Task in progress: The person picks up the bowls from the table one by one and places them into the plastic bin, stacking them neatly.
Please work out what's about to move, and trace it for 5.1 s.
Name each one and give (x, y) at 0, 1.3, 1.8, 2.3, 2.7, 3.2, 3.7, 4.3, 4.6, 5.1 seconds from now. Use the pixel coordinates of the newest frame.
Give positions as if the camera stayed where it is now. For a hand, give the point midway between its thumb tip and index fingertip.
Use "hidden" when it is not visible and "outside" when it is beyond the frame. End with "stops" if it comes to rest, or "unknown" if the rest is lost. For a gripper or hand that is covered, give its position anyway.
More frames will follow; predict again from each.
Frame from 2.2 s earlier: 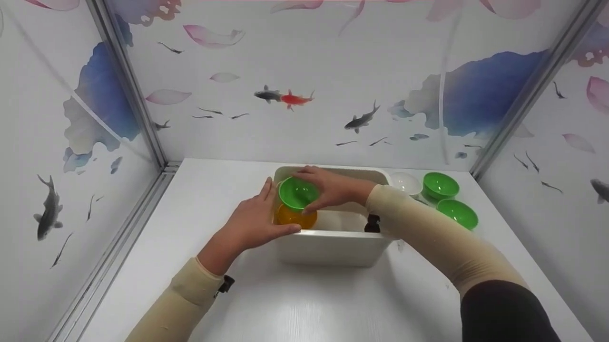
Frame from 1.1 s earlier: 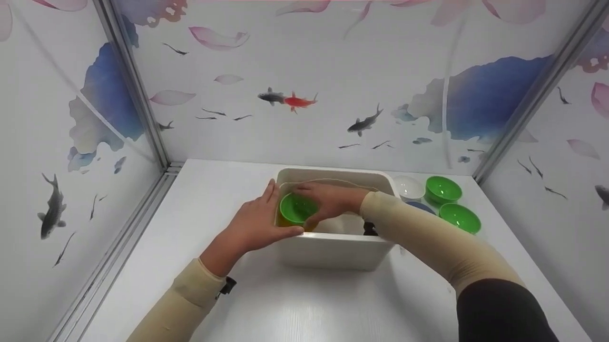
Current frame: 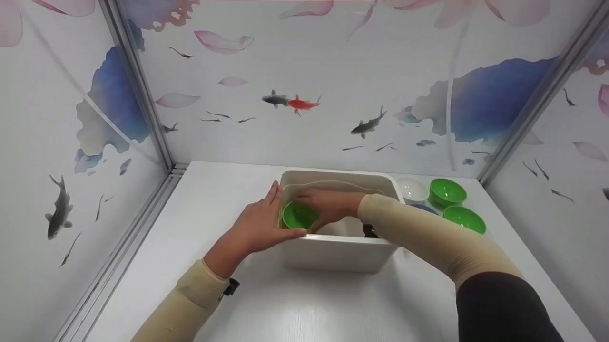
right hand: (303, 218) (304, 221) (309, 214) (330, 194) (360, 193) (398, 199) (418, 205) (429, 208) (448, 210) (466, 217)

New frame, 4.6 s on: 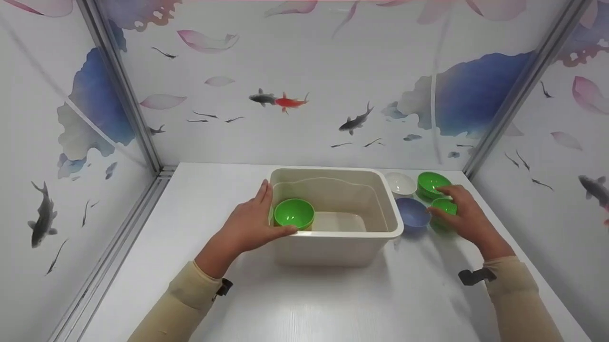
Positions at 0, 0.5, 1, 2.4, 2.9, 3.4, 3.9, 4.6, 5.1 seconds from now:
green plastic bowl: (444, 210) (444, 210) (444, 210) (448, 211) (448, 211) (450, 211) (449, 211) (454, 205) (457, 200)
right hand: (435, 202) (452, 208) (457, 210) (451, 209) (450, 212) (450, 213) (451, 213) (455, 208) (454, 203)

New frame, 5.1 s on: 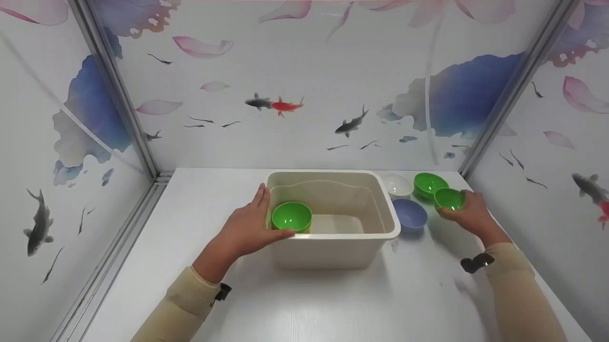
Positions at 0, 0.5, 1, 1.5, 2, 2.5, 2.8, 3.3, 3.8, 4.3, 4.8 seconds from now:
green plastic bowl: (449, 199) (440, 194) (434, 189) (423, 185) (416, 182) (408, 179) (401, 178) (386, 178) (373, 180) (361, 181) (349, 182)
right hand: (451, 204) (440, 197) (432, 190) (425, 187) (416, 184) (409, 181) (402, 182) (388, 180) (375, 183) (364, 184) (353, 186)

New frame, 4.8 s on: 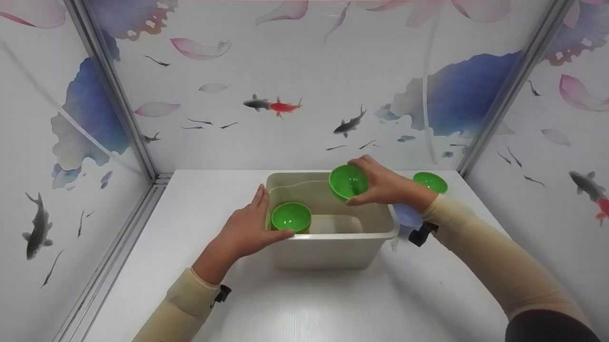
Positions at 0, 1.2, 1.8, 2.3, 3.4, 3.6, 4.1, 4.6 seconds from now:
green plastic bowl: (348, 182) (322, 181) (311, 180) (303, 183) (290, 198) (289, 203) (287, 208) (287, 211)
right hand: (351, 186) (326, 184) (315, 185) (306, 187) (294, 203) (293, 206) (290, 210) (290, 211)

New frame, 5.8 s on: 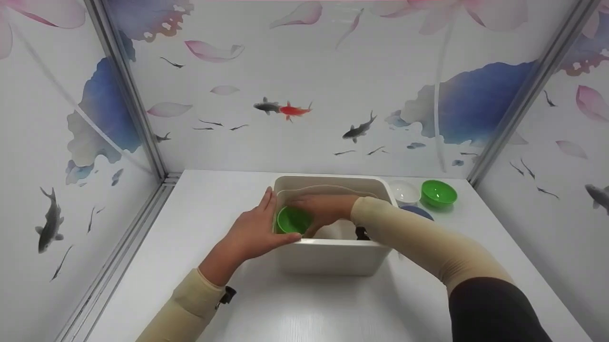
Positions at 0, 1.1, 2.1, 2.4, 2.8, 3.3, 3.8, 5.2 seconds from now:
right hand: (298, 224) (303, 217) (361, 190) (392, 197) (415, 209) (426, 214) (426, 215) (414, 216)

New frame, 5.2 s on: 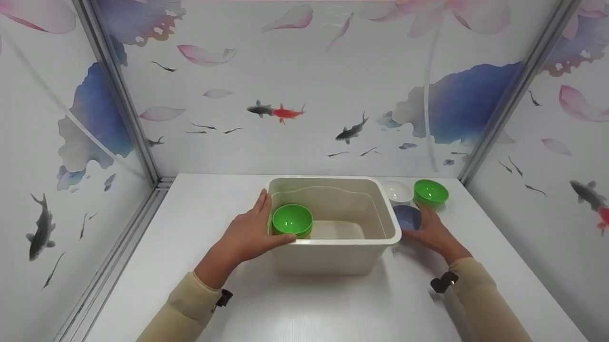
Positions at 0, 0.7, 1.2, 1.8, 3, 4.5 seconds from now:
blue plastic bowl: (407, 219) (406, 219) (406, 219) (407, 219) (414, 202) (405, 184)
right hand: (408, 215) (407, 218) (406, 218) (408, 217) (416, 203) (408, 184)

